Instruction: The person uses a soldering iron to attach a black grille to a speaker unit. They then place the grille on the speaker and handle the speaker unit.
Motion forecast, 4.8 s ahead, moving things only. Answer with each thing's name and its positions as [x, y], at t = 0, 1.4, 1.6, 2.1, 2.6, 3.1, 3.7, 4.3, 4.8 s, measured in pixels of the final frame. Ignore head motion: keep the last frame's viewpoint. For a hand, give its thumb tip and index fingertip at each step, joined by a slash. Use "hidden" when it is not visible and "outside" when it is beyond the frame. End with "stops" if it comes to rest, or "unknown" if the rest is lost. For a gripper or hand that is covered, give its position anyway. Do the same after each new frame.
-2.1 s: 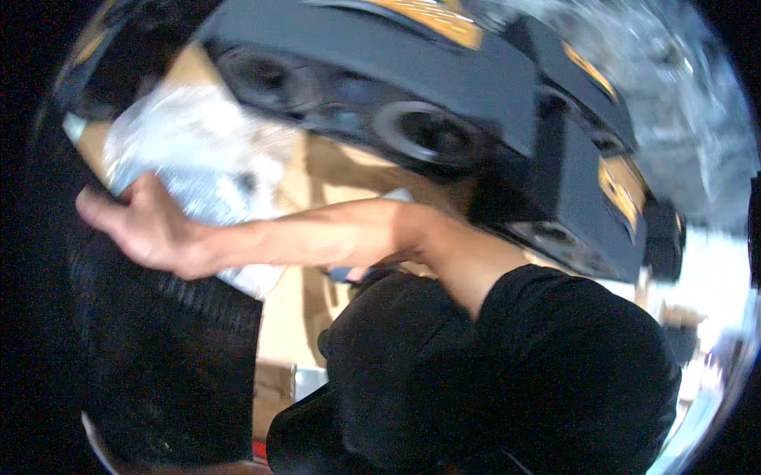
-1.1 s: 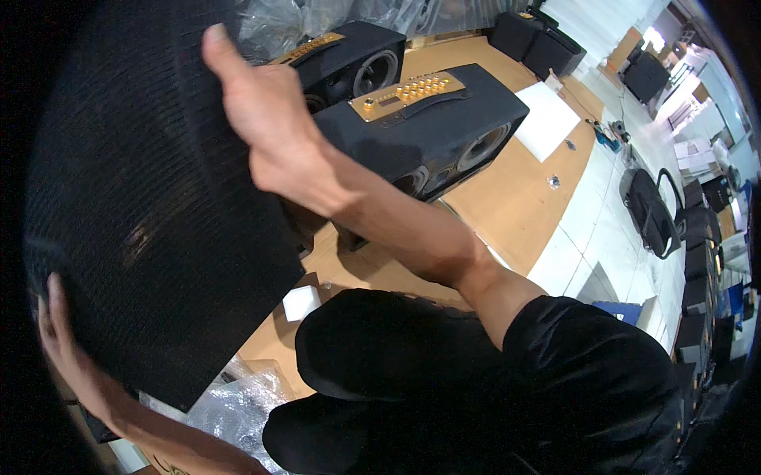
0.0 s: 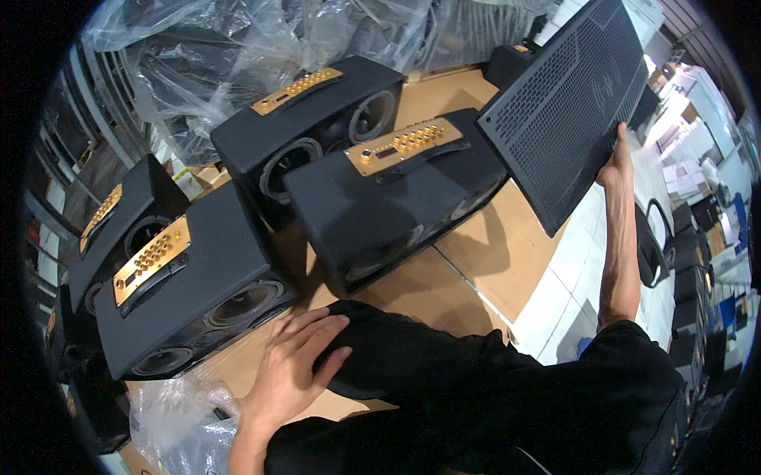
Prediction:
black speaker grille: [565, 113] [579, 228] [542, 260] [496, 272] [496, 273] [504, 285] [504, 285] [504, 285] hidden
clear bubble wrap sheet: [184, 427] [184, 427] [184, 427] [184, 427] [184, 427] [184, 427] [184, 427] hidden outside
left hand: [348, 351]/[343, 324] outside outside [257, 418]/[360, 402] [295, 398]/[362, 374] [251, 413]/[246, 400] [209, 416]/[192, 425] outside outside
right hand: [622, 122]/[597, 133] [621, 221]/[609, 226] [588, 249]/[578, 255] [534, 279]/[522, 289] [519, 288]/[516, 302] [441, 189]/[442, 199] [365, 192]/[374, 200] [246, 378]/[262, 374] [231, 415]/[238, 407]

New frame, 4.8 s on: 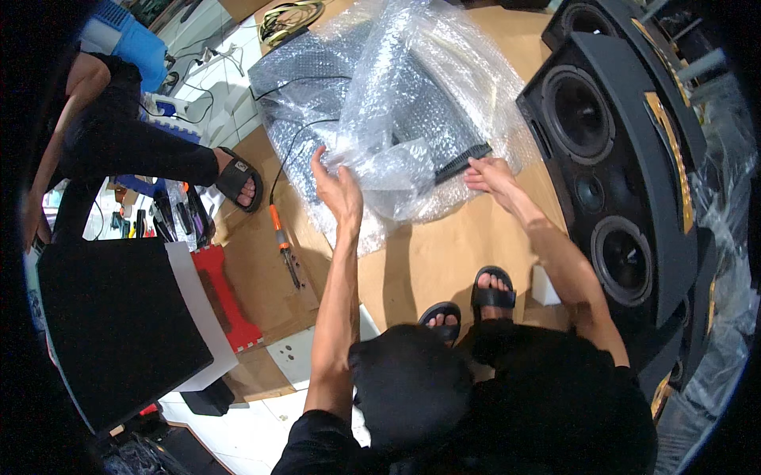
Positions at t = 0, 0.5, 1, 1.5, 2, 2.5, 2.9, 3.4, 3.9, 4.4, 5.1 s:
black speaker grille: hidden [319, 101] [326, 101] [324, 95] [334, 95] [414, 103] [438, 102] [488, 109] [574, 98] [463, 125] [448, 120]
clear bubble wrap sheet: [380, 113] [369, 116] [365, 105] [352, 103] [353, 105] [392, 119] [391, 116] [400, 127] [377, 129] [363, 149] [363, 149]
left hand: [337, 171]/[319, 149] [319, 183]/[307, 169] [333, 180]/[308, 179] [316, 182]/[302, 179] [318, 184]/[306, 176] [301, 204]/[304, 192] [326, 199]/[305, 192] [374, 232]/[387, 202] [472, 142]/[467, 133] [437, 153]/[439, 146] [427, 180]/[406, 168]
right hand: [468, 159]/[471, 168] [457, 148]/[462, 160] [378, 146]/[393, 147] [376, 118]/[388, 125] [371, 105]/[397, 115] [472, 127]/[471, 129] [499, 124]/[497, 130] [582, 156]/[566, 166] [684, 199]/[663, 200] [549, 172]/[534, 181] [498, 172]/[518, 184]

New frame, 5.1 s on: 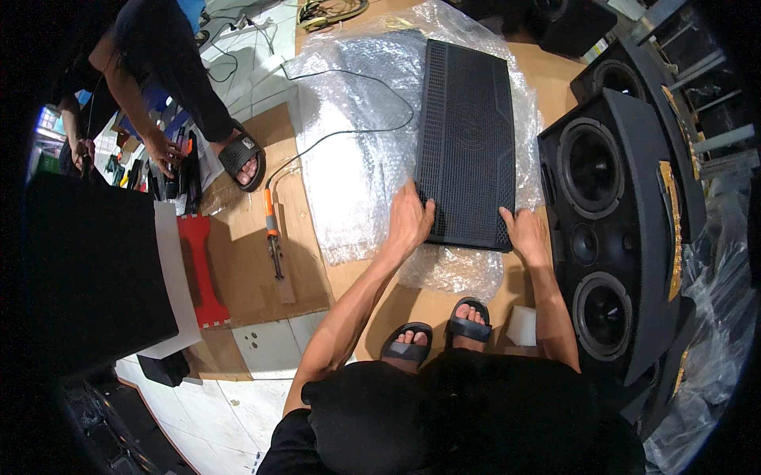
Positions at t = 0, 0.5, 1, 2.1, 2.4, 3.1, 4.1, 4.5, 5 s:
black speaker grille: [466, 145] [471, 142] [470, 143] [455, 176] stops
orange and grey soldering iron: [272, 230] [272, 230] [272, 230] [266, 219] [298, 228] [480, 236] [431, 246] [434, 237] [434, 238]
left hand: [431, 200]/[413, 183] [439, 198]/[417, 197] [430, 192]/[415, 190] [259, 190]/[248, 194] [302, 196]/[292, 186] [342, 253]/[338, 244] [353, 282]/[356, 280] [359, 283]/[362, 280] [363, 284]/[365, 281]
right hand: [500, 207]/[517, 222] [501, 209]/[516, 211] [509, 202]/[517, 208] [439, 268]/[442, 266] [383, 253]/[386, 240] [497, 218]/[496, 221] [451, 258]/[448, 239] [452, 243]/[454, 226] [456, 245]/[455, 225]

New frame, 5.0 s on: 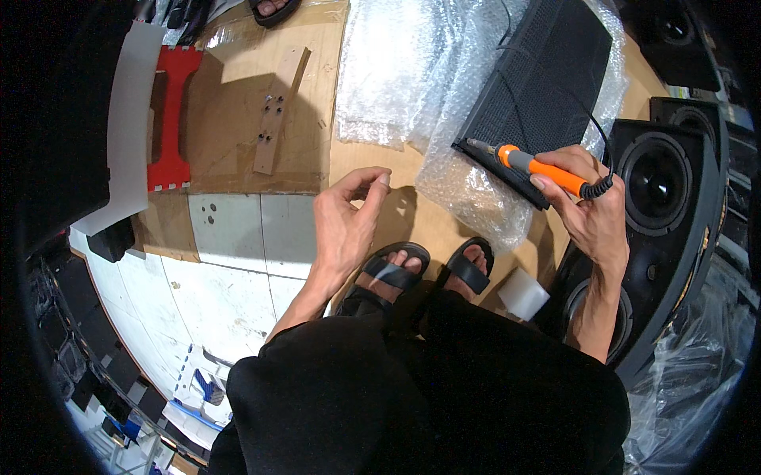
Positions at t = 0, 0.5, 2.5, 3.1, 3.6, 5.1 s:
orange and grey soldering iron: [523, 163] [516, 167] [590, 227] [591, 222] [590, 221] outside
left hand: [383, 180]/[383, 176] [387, 181]/[385, 178] [390, 177]/[387, 175] [392, 179]/[389, 176] [391, 180]/[389, 176] [455, 53]/[452, 28]
right hand: [535, 182]/[544, 160] [534, 195]/[536, 168] [593, 237]/[597, 231] [599, 230]/[602, 228] [597, 228]/[601, 227] outside

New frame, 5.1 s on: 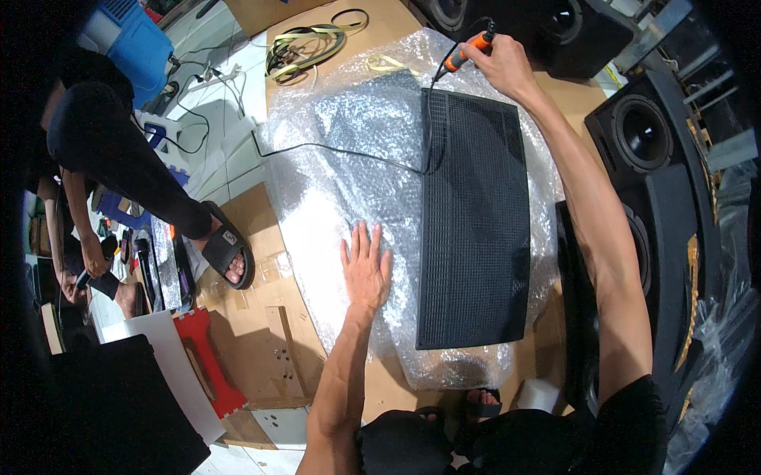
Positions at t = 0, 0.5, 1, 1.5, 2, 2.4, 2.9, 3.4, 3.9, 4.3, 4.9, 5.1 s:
orange and grey soldering iron: [458, 59] [470, 64] [502, 39] [455, 70] [446, 71] [445, 74] [440, 68] [441, 68] [440, 70] [461, 59] [525, 86] [528, 88]
left hand: [387, 252]/[375, 227] [384, 250]/[370, 228] [352, 152]/[358, 153] [425, 273]/[402, 241] [383, 255]/[362, 237] [382, 255]/[363, 238] [383, 255]/[363, 239] [383, 255]/[363, 239] [383, 254]/[363, 239] [383, 255]/[363, 239] [381, 252]/[362, 234] [382, 253]/[365, 232]
right hand: [465, 46]/[478, 51] [467, 57]/[478, 57] [503, 47]/[508, 36] [458, 62]/[462, 61] [452, 68]/[454, 62] [449, 70]/[450, 62] [440, 61]/[446, 56] [444, 61]/[446, 56] [443, 64]/[444, 59] [470, 56]/[472, 46] [525, 76]/[534, 76] [528, 76]/[540, 78]

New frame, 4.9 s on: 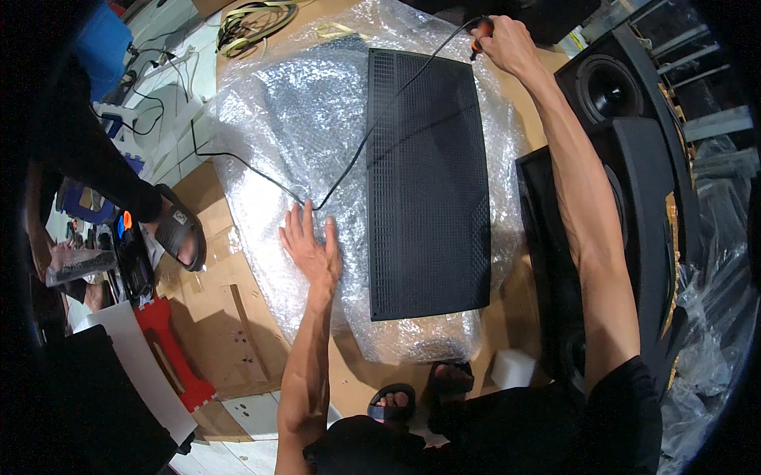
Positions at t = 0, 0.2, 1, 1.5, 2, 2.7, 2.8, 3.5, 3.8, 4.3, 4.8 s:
orange and grey soldering iron: [478, 42] [482, 45] [481, 48] [482, 48] [479, 48] [479, 49] [478, 48] [474, 45] [471, 46] [448, 14] [199, 251]
right hand: [477, 32]/[488, 33] [481, 32]/[495, 34] [479, 37]/[491, 38] [482, 40]/[492, 39] [480, 41]/[488, 38] [482, 38]/[492, 46] [481, 40]/[490, 47] [479, 35]/[483, 42] [475, 36]/[481, 43] [449, 3]/outside [216, 252]/[212, 215]

